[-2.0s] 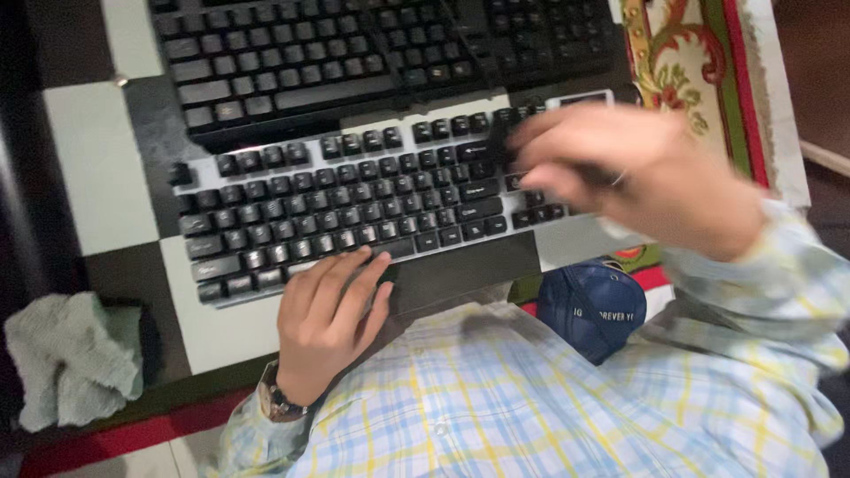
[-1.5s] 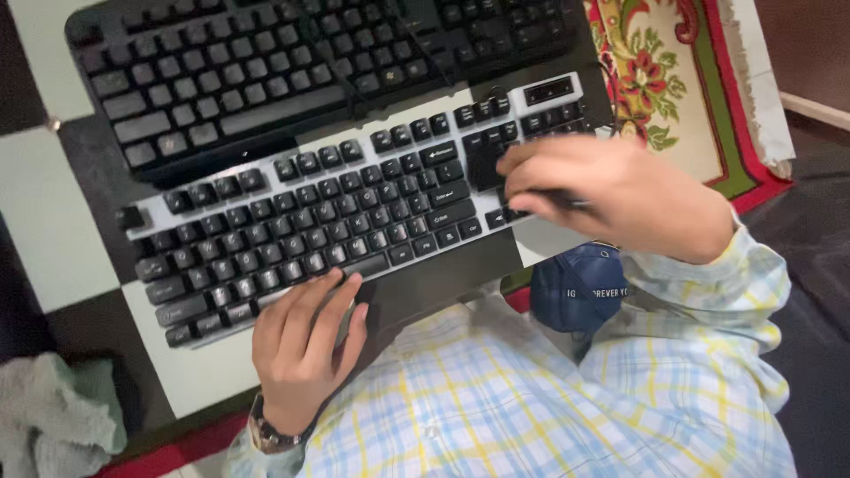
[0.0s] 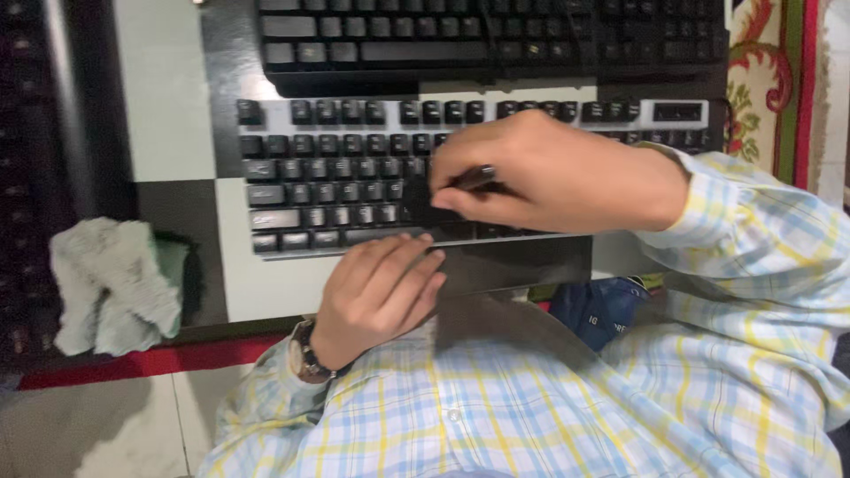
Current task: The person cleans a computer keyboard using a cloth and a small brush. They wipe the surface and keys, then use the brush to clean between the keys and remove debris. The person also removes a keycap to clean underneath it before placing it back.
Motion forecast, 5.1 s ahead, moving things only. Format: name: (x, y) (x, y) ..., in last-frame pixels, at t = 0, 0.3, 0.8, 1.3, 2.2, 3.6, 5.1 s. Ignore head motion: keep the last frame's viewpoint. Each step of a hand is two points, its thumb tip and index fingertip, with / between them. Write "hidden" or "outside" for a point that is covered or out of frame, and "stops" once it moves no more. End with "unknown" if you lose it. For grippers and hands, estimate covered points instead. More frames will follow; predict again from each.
small black brush: (454, 187) (560, 182) (650, 186) (774, 156) (337, 224) (693, 192) (748, 146)
left hand: (434, 271)/(433, 255) (431, 264)/(433, 252) (427, 263)/(430, 254) (429, 262)/(435, 246) (450, 288)/(443, 266) (517, 275)/(544, 227) (511, 279)/(536, 237)
right hand: (445, 210)/(444, 190) (555, 201)/(544, 184) (646, 206)/(632, 191) (753, 170)/(744, 162) (374, 252)/(362, 229) (699, 210)/(678, 188) (751, 148)/(729, 149)

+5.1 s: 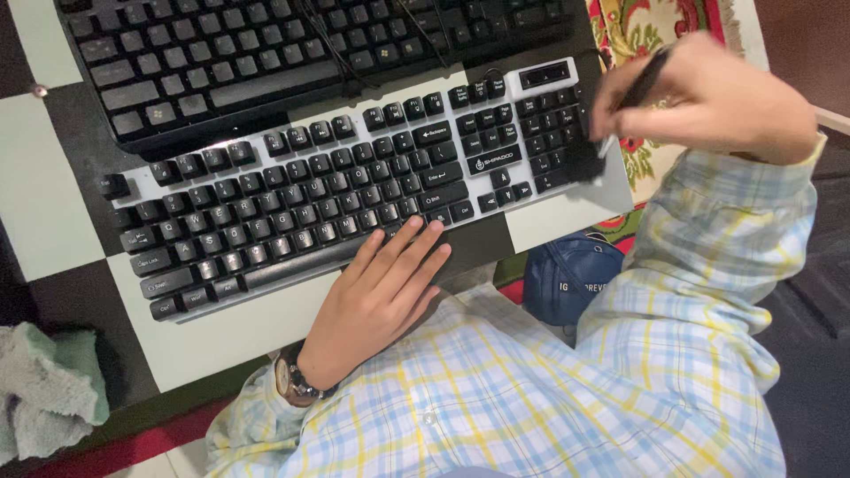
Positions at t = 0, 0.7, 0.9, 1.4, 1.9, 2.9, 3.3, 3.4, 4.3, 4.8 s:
small black brush: (615, 113) (616, 173) (660, 28) (596, 39) (543, 56) (525, 58) (351, 137) (245, 191) (656, 46) (527, 138)
left hand: (433, 290)/(443, 244) (427, 292)/(434, 254) (428, 292)/(435, 253) (429, 293)/(436, 254) (429, 294)/(436, 255) (432, 299)/(439, 269) (392, 312)/(394, 285) (371, 309)/(369, 280) (371, 310)/(362, 275) (420, 295)/(428, 254)
right hand: (617, 114)/(601, 119) (614, 168)/(600, 169) (644, 58)/(628, 56) (585, 56)/(579, 44) (537, 76)/(529, 76) (507, 79)/(497, 61) (345, 170)/(324, 143) (254, 215)/(222, 195) (618, 58)/(616, 46) (511, 168)/(504, 169)

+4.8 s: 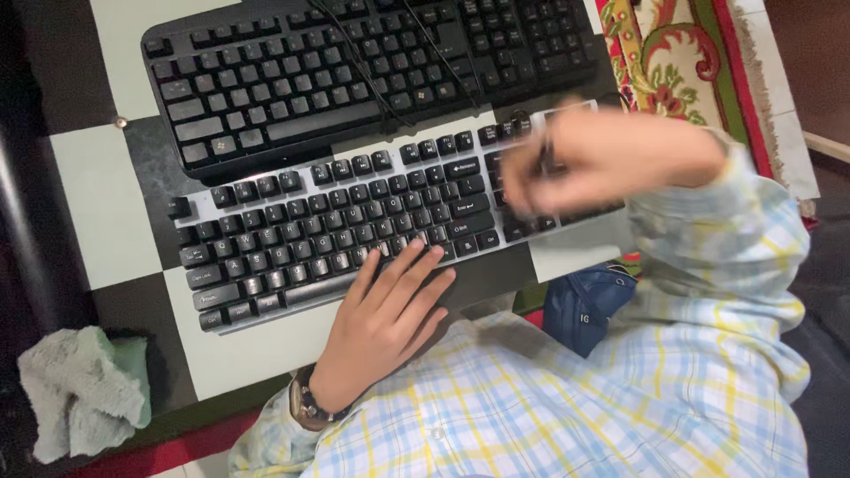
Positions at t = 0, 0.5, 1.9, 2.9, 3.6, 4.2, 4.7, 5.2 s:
small black brush: (539, 170) (580, 230) (563, 234) (488, 222) (318, 218) (171, 255) (368, 205) (80, 334)
left hand: (440, 311)/(448, 273) (440, 312)/(444, 275) (435, 300)/(442, 259) (395, 291)/(405, 257) (336, 303)/(323, 279) (313, 319)/(310, 290) (294, 341)/(293, 328) (116, 429)/(103, 435)
right hand: (525, 196)/(519, 197) (565, 240)/(551, 239) (557, 243)/(541, 234) (470, 234)/(457, 218) (304, 248)/(297, 235) (188, 261)/(168, 250) (386, 239)/(388, 220) (105, 356)/(78, 350)

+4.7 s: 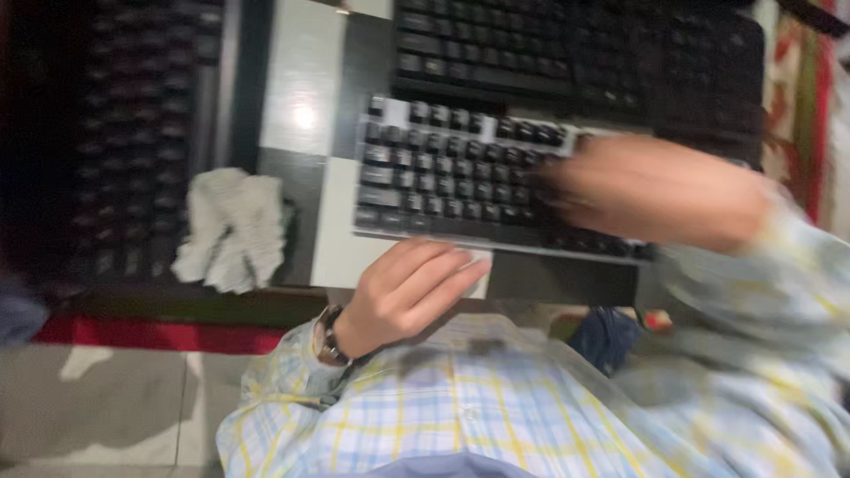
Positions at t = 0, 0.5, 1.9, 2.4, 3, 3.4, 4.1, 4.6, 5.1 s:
small black brush: (558, 179) (358, 176) (442, 131) (442, 131) (438, 134) (435, 137) (439, 137) (546, 151) (717, 180)
pale green cloth: (231, 230) (231, 230) (231, 230) (177, 198) (83, 166) stops
black keycap: (373, 131) hidden (368, 140) (371, 141) (371, 141) (365, 143) (335, 145) hidden hidden
left hand: (450, 272)/(465, 257) (265, 285)/(262, 284) (368, 147)/(352, 125) (320, 179)/(292, 130) (338, 152)/(310, 131) (373, 144)/(343, 134) (325, 122)/(317, 122) outside unknown
right hand: (563, 215)/(567, 200) (363, 205)/(349, 189) (448, 165)/(434, 142) (450, 169)/(435, 146) (454, 173)/(434, 146) (448, 172)/(429, 147) (442, 174)/(429, 140) (536, 187)/(531, 156) (676, 197)/(680, 162)

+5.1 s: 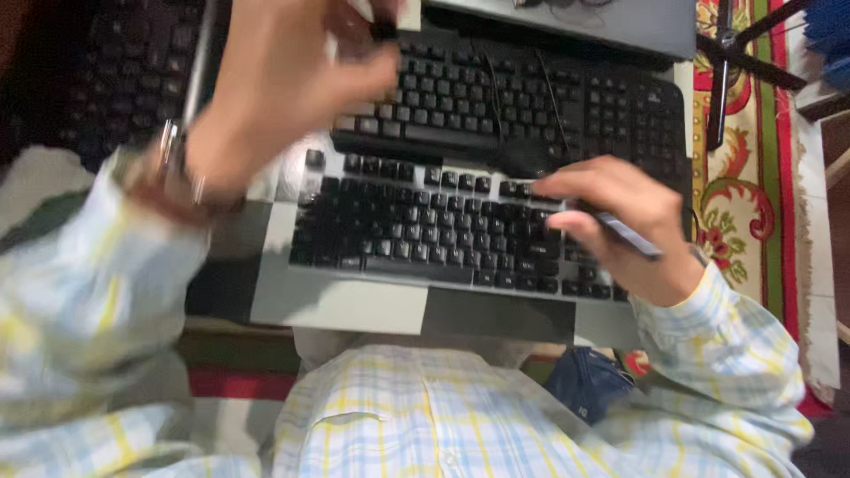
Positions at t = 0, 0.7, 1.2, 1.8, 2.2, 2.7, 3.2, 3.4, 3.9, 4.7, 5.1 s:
small black brush: (579, 203) (520, 257) (533, 274) (480, 288) (353, 186) (290, 157) (285, 156) (302, 155) (381, 156) (461, 276) (470, 252)
black keycap: hidden (448, 222) (432, 219) (415, 249) (405, 268) (390, 274) (392, 279) (387, 277) (372, 259) (386, 243) (398, 237)
right hand: (547, 219)/(549, 188) (495, 233)/(496, 217) (495, 247)/(494, 224) (465, 260)/(454, 239) (348, 190)/(321, 170) (294, 165)/(287, 152) (306, 174)/(282, 153) (322, 174)/(302, 156) (378, 154)/(362, 140) (445, 265)/(439, 247) (444, 247)/(439, 226)

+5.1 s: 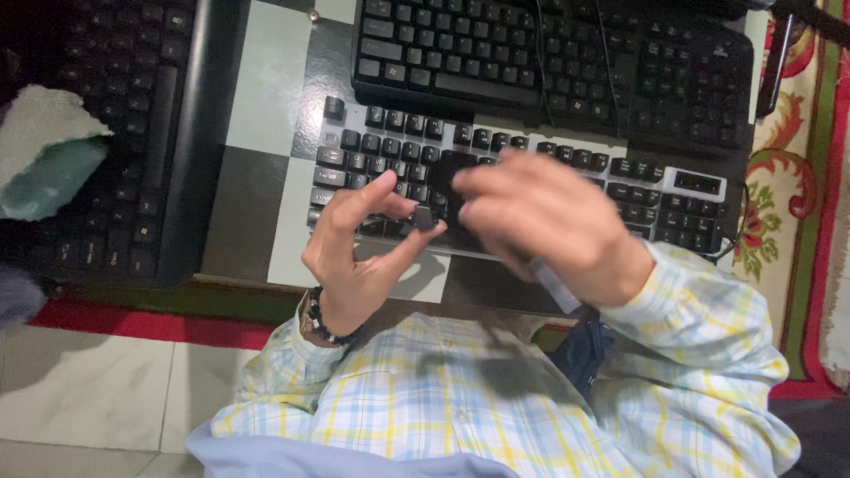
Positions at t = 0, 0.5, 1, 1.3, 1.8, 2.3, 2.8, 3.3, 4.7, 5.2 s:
small black brush: (507, 239) (505, 271) (556, 249) (521, 298) (537, 282) (514, 251) (498, 263) (512, 293) (523, 303) (559, 278)
black keycap: (424, 218) (415, 214) (412, 194) (423, 208) (430, 213) (446, 214) (437, 204) (440, 193) (449, 201) (462, 193)
left hand: (429, 221)/(386, 177) (415, 222)/(413, 187) (411, 213)/(407, 175) (423, 227)/(421, 182) (423, 222)/(423, 186) (438, 229)/(434, 194) (422, 214)/(435, 175) (424, 201)/(442, 164) (444, 221)/(428, 159) (468, 211)/(409, 152)
right hand: (476, 232)/(474, 209) (494, 258)/(489, 236) (514, 215)/(517, 206) (494, 269)/(487, 264) (499, 238)/(498, 226) (497, 241)/(502, 227) (492, 239)/(493, 229) (492, 272)/(496, 260) (497, 245)/(499, 241) (523, 235)/(531, 218)

